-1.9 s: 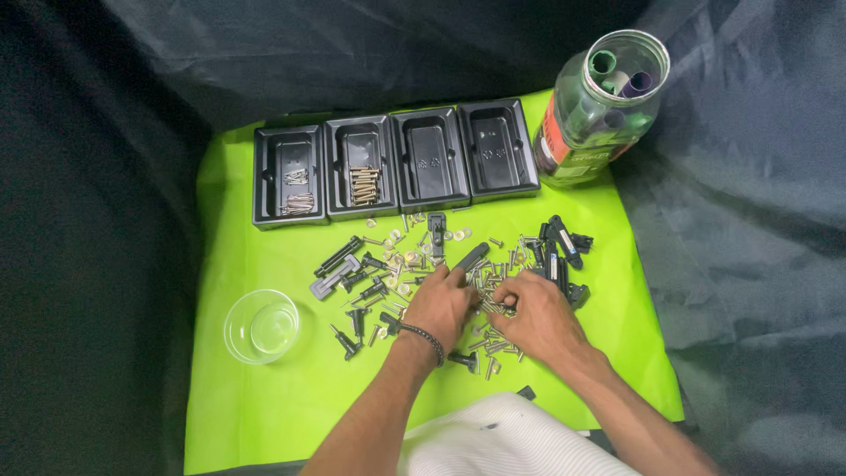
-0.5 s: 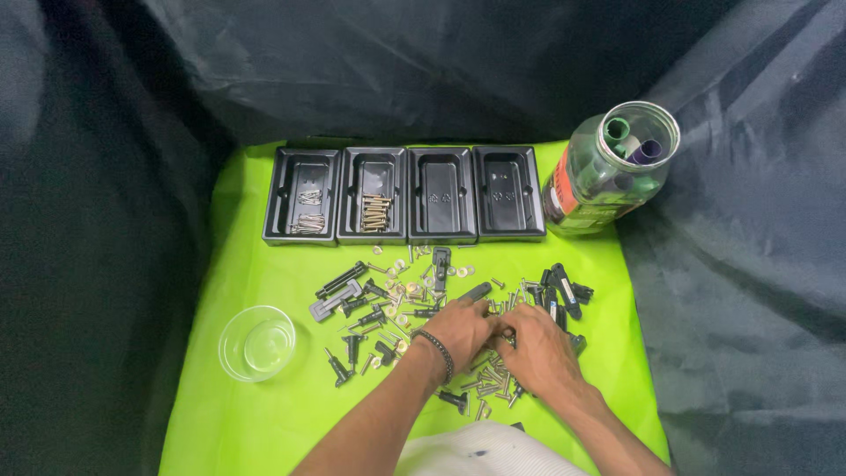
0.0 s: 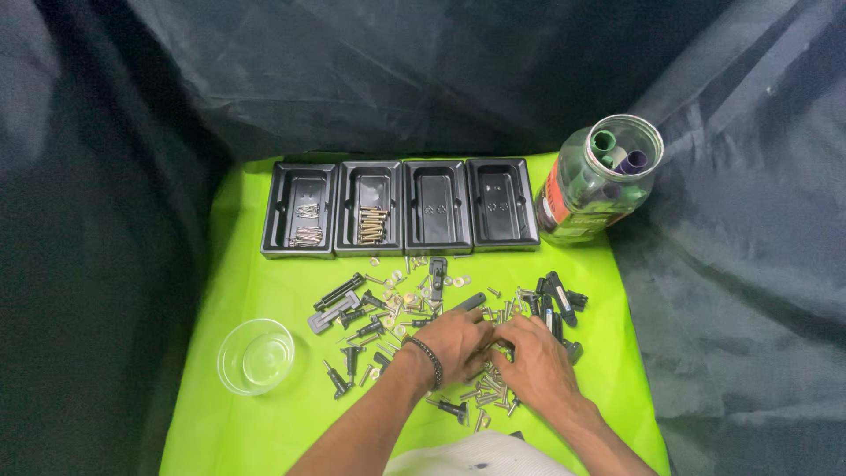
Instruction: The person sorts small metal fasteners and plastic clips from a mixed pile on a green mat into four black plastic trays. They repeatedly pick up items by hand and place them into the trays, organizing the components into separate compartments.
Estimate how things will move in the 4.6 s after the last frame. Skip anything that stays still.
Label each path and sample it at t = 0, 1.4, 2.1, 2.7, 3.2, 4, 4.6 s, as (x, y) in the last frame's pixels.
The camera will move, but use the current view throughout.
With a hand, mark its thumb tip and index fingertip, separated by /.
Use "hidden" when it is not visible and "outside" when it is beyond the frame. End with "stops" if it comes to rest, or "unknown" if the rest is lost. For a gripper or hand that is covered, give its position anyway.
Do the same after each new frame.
long metal screw: hidden (466, 338) (453, 334) (439, 340) (439, 332) (376, 248) (364, 211)
long metal screw: hidden hidden hidden hidden (487, 333) (410, 263) (374, 216)
left hand: (484, 359)/(486, 343) (465, 344)/(462, 338) (445, 329)/(446, 330) (434, 333)/(433, 331) (432, 338)/(432, 328) (366, 255)/(367, 249) (352, 216)/(353, 210)
right hand: (494, 356)/(493, 338) (487, 341)/(494, 327) (485, 336)/(484, 325) (508, 332)/(500, 327) (485, 335)/(489, 328) (414, 269)/(419, 263) (380, 219)/(384, 212)

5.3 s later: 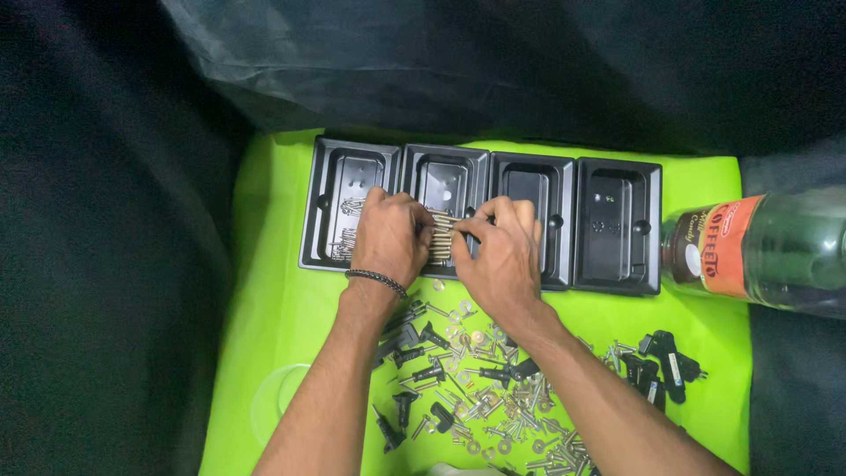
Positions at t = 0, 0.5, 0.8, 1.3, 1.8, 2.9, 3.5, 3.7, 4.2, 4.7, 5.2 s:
long metal screw: hidden hidden hidden hidden hidden hidden hidden hidden hidden (581, 420) (464, 294)
long metal screw: hidden hidden hidden hidden hidden hidden hidden hidden (628, 423) (604, 387) (507, 303)
left hand: (424, 230)/(426, 226) (413, 226)/(415, 215) (414, 243)/(415, 230) (418, 238)/(418, 229) (423, 242)/(420, 230) (540, 420)/(542, 419) (570, 444)/(573, 437) (595, 442)/(589, 438) (578, 428)/(582, 425) (580, 432)/(562, 421) (456, 303)/(452, 290)
right hand: (456, 240)/(457, 229) (461, 245)/(459, 233) (462, 246)/(460, 234) (459, 246)/(459, 236) (462, 248)/(461, 236) (580, 410)/(576, 396) (618, 426)/(615, 418) (640, 423)/(639, 416) (645, 430)/(640, 420) (613, 397)/(611, 387) (524, 313)/(524, 301)

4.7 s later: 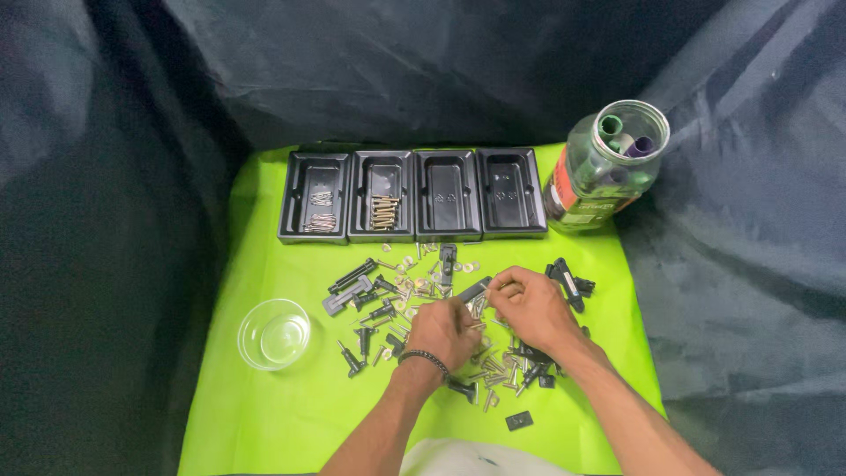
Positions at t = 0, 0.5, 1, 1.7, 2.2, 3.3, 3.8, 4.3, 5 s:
long metal screw: (475, 324) (385, 237) (370, 195) (377, 208) (377, 201) hidden hidden hidden hidden
long metal screw: (486, 294) (415, 241) (380, 196) (381, 200) (381, 193) hidden hidden hidden hidden
long metal screw: hidden hidden hidden hidden hidden hidden hidden (516, 349) (481, 291)
left hand: (474, 331)/(462, 328) (378, 243)/(376, 236) (361, 198)/(362, 195) (371, 206)/(373, 206) (369, 200)/(369, 198) (484, 363)/(490, 352) (487, 370)/(491, 362) (488, 362)/(489, 348) (459, 325)/(460, 313)
right hand: (492, 297)/(493, 296) (426, 245)/(428, 241) (386, 199)/(389, 194) (385, 206)/(386, 203) (392, 196)/(391, 191) (513, 363)/(510, 352) (529, 367)/(516, 357) (522, 353)/(519, 342) (490, 296)/(493, 288)

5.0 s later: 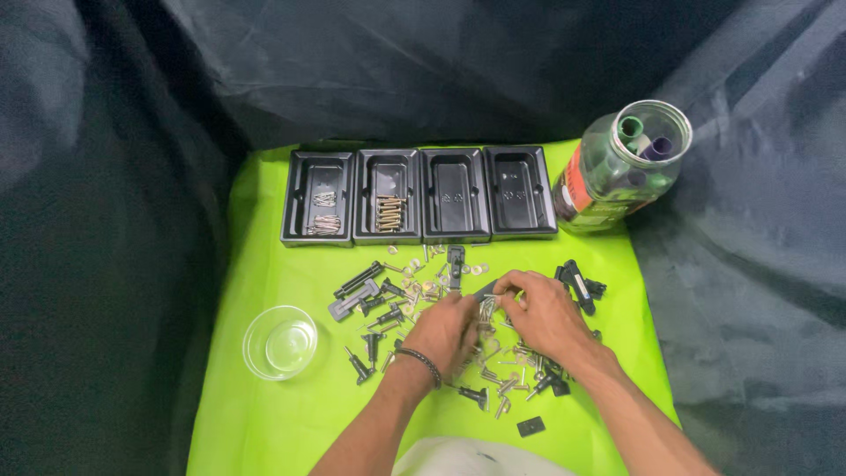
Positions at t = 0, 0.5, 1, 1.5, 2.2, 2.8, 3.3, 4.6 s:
long metal screw: (490, 296) (405, 225) (386, 193) (386, 193) (391, 198) hidden hidden hidden
left hand: (468, 331)/(468, 319) (381, 217)/(382, 209) (375, 199)/(379, 196) (377, 206)/(385, 194) (387, 209)/(381, 199) (415, 244)/(416, 225) (458, 353)/(467, 338) (493, 373)/(503, 378)
right hand: (501, 301)/(503, 293) (414, 228)/(416, 222) (394, 202)/(394, 194) (390, 200)/(392, 194) (389, 206)/(391, 192) (451, 240)/(448, 231) (517, 331)/(505, 317) (522, 390)/(518, 378)

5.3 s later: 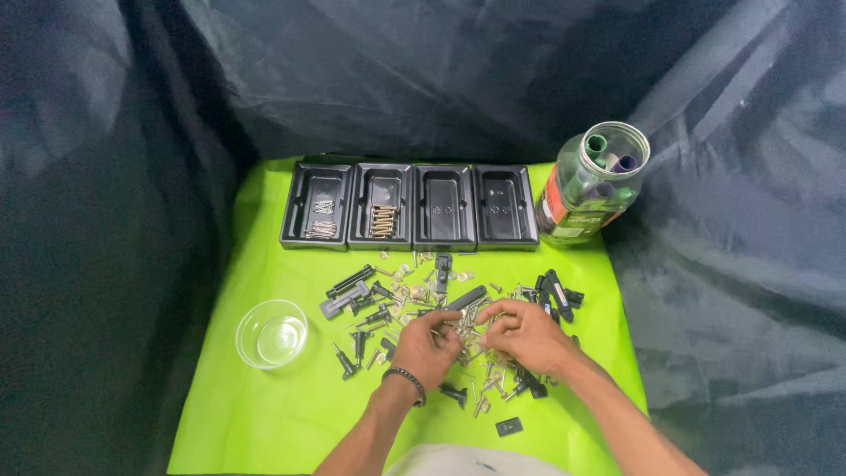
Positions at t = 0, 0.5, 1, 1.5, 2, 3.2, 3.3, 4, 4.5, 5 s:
long metal screw: (440, 335) (415, 305) (382, 251) (371, 227) (373, 232) hidden hidden hidden hidden hidden
long metal screw: (477, 352) (429, 312) (417, 262) (381, 233) (380, 233) hidden hidden hidden hidden hidden
left hand: (456, 341)/(459, 321) (414, 310)/(410, 303) (377, 251)/(376, 245) (370, 229)/(367, 226) (371, 233)/(369, 228) (367, 202)/(373, 196) (365, 202)/(373, 197) (371, 199)/(375, 192) (373, 199)/(374, 195) (367, 210)/(372, 204)
right hand: (487, 343)/(480, 328) (440, 317)/(437, 311) (416, 271)/(419, 262) (386, 233)/(394, 229) (380, 236)/(389, 237) (396, 209)/(395, 202) (397, 208)/(394, 201) (393, 203)/(390, 197) stops

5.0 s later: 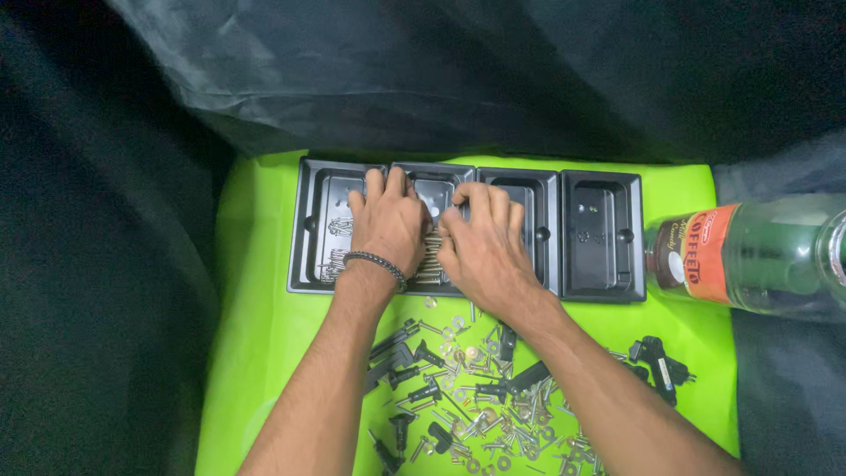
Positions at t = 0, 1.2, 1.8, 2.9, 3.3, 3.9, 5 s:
left hand: (410, 233)/(416, 220) (453, 296)/(464, 266) (538, 471)/(543, 438) (556, 470)/(566, 449) (592, 414)/(611, 391) (610, 383)/(605, 369) (605, 414)/(606, 385)
right hand: (447, 244)/(448, 230) (507, 323)/(504, 305) (577, 436)/(572, 422) (638, 443)/(636, 421) (641, 425)/(635, 407) (642, 417)/(638, 410) (653, 446)/(650, 425)

